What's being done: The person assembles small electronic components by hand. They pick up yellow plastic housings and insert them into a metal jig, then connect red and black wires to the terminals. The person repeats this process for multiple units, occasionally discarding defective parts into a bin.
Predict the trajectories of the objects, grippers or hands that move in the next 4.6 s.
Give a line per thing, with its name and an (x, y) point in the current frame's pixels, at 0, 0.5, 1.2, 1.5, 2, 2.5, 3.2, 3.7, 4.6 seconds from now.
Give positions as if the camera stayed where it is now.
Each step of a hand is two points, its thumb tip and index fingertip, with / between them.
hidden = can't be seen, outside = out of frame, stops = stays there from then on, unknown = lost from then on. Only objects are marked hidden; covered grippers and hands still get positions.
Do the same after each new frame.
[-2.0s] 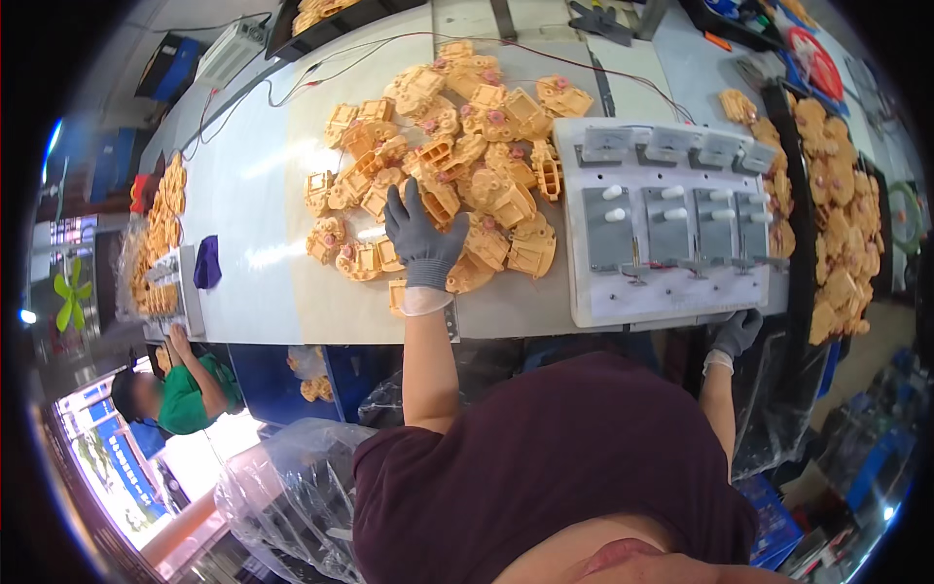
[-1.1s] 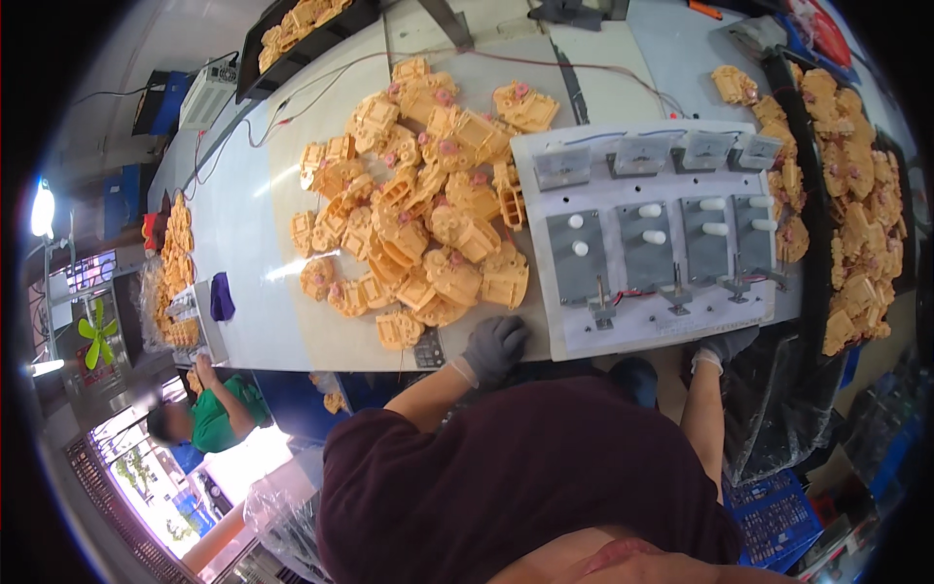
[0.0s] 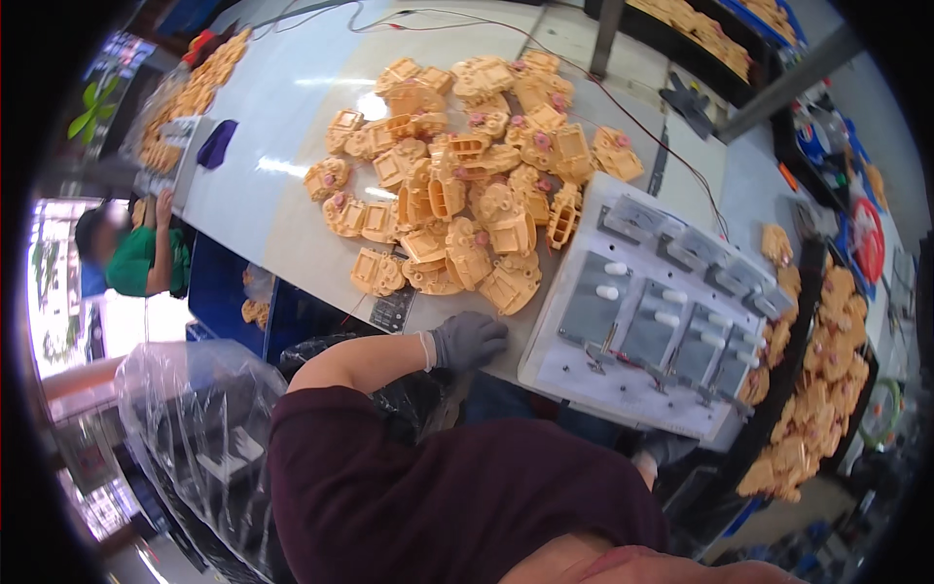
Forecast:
yellow plastic gearbox housing: hidden (417, 155) (663, 448) (704, 418) (765, 325) (760, 353) (749, 396) stops
yellow plastic gearbox housing: hidden hidden hidden hidden hidden hidden hidden (451, 216) (596, 442)
left hand: (491, 355)/(501, 346) (455, 164)/(421, 128) (651, 474)/(662, 442) (700, 460)/(721, 423) (778, 353)/(785, 339) (767, 377)/(768, 327) (669, 420)/(674, 410) (479, 218)/(451, 175) (584, 459)/(606, 412)
right hand: (686, 417)/(696, 414) (682, 423)/(688, 416) (685, 469)/(701, 442) (743, 420)/(758, 402) (717, 392)/(728, 388) (720, 389)/(732, 387) (723, 391)/(740, 383) (691, 401)/(698, 397) (618, 444)/(622, 404)

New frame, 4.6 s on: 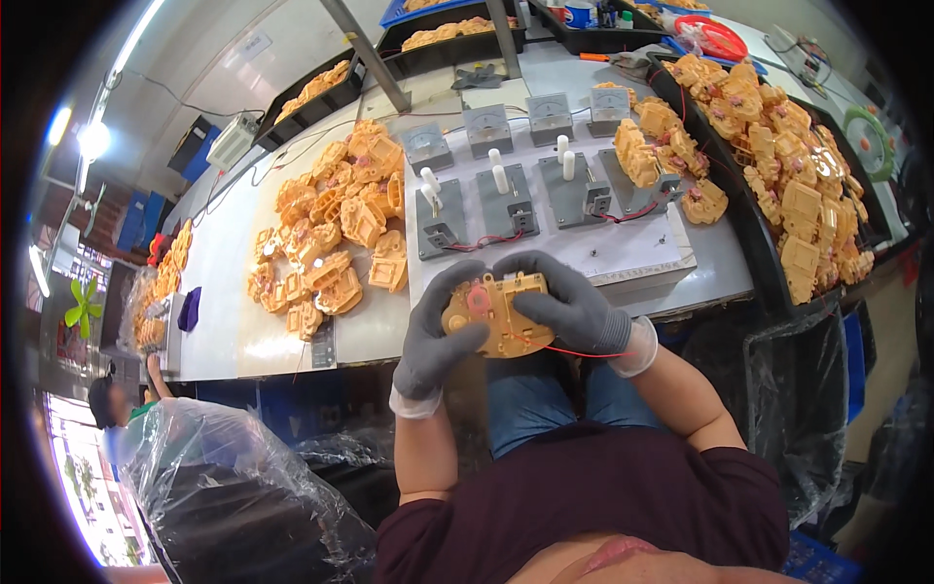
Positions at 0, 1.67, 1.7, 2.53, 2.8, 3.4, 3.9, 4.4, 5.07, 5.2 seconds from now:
yellow plastic gearbox housing: (499, 314) (498, 172) stops
left hand: (482, 330)/(475, 270) (485, 224)/(488, 212) (486, 219)/(489, 208) (471, 230)/(479, 214) (474, 229)/(481, 214) (477, 229)/(486, 214) (481, 232)/(489, 215) (612, 256)/(606, 218) (662, 254)/(672, 196) (657, 256)/(671, 203)
right hand: (522, 297)/(503, 264) (581, 262)/(583, 244) (596, 261)/(598, 245) (669, 239)/(670, 231) (666, 237)/(670, 232) (671, 235)/(671, 231) (670, 235)/(671, 231) (655, 246)/(669, 221) (644, 168)/(650, 134) (628, 158)/(636, 118)

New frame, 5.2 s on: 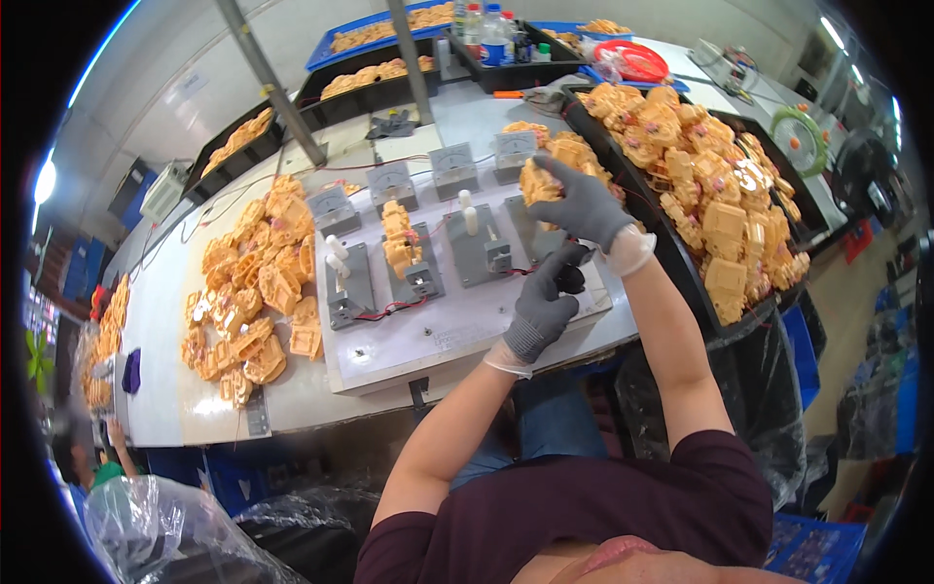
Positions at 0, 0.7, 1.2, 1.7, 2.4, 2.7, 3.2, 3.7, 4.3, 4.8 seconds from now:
yellow plastic gearbox housing: (540, 187) (585, 162) hidden hidden hidden hidden hidden hidden hidden hidden
yellow plastic gearbox housing: (251, 337) (251, 337) (261, 325) (264, 315) (472, 300) (515, 229) (541, 177) (541, 201) stops
left hand: (569, 305)/(582, 248) (308, 316)/(288, 298) (241, 319)/(238, 326) (268, 310)/(258, 305) (445, 327)/(416, 255) (487, 210)/(487, 187) (567, 189)/(543, 172) (545, 309)/(548, 278) (393, 347)/(383, 337) (399, 348)/(390, 336)
right hand: (535, 207)/(545, 162) (603, 176)/(608, 142) (678, 205)/(687, 175) (664, 269)/(667, 240) (506, 280)/(495, 239) (586, 234)/(602, 202) (560, 265)/(569, 250) (567, 287)/(576, 254) (436, 334)/(437, 323) (441, 341)/(435, 323)

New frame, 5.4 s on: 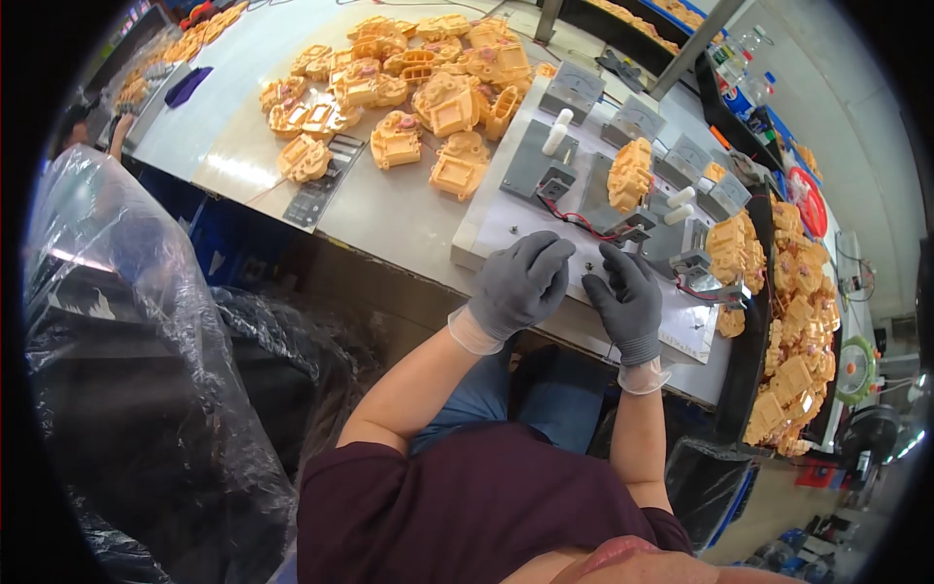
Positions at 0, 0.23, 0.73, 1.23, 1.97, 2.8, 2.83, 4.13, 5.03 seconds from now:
yellow plastic gearbox housing: (630, 174) (630, 174) (630, 174) (630, 174) (624, 167) (739, 222) (736, 220) hidden hidden
yellow plastic gearbox housing: (395, 140) (395, 140) (395, 140) (395, 140) (395, 140) (395, 140) (395, 140) (386, 179) (636, 159)
left hand: (558, 259)/(571, 243) (560, 262)/(570, 246) (612, 241)/(617, 223) (592, 242)/(598, 212) (583, 245)/(606, 226) (584, 241)/(595, 210) (583, 242)/(594, 211) (393, 172)/(361, 159) (658, 180)/(650, 143)
right hand: (588, 281)/(604, 247) (588, 280)/(605, 248) (580, 284)/(600, 248) (572, 278)/(596, 245) (616, 184)/(641, 153) (756, 233)/(757, 207) (754, 231)/(757, 205) (624, 314)/(649, 276) (608, 283)/(620, 233)

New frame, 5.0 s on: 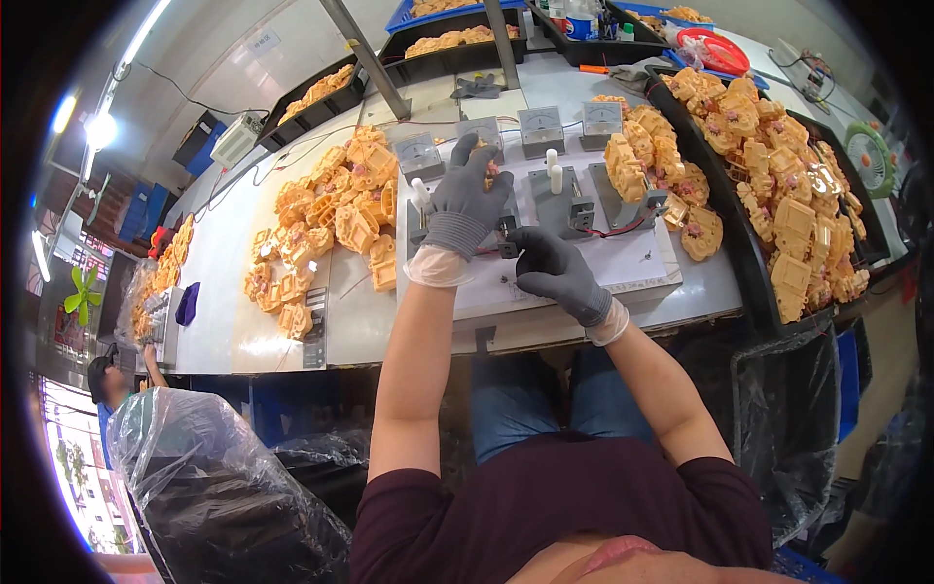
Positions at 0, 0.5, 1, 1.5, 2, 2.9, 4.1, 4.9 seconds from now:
left hand: (509, 172)/(488, 148) (489, 205)/(466, 175) (472, 244)/(470, 226) (476, 246)/(474, 229) unknown
right hand: (519, 283)/(507, 237) (510, 278)/(512, 249) (581, 260)/(580, 241) (644, 248)/(652, 254) stops

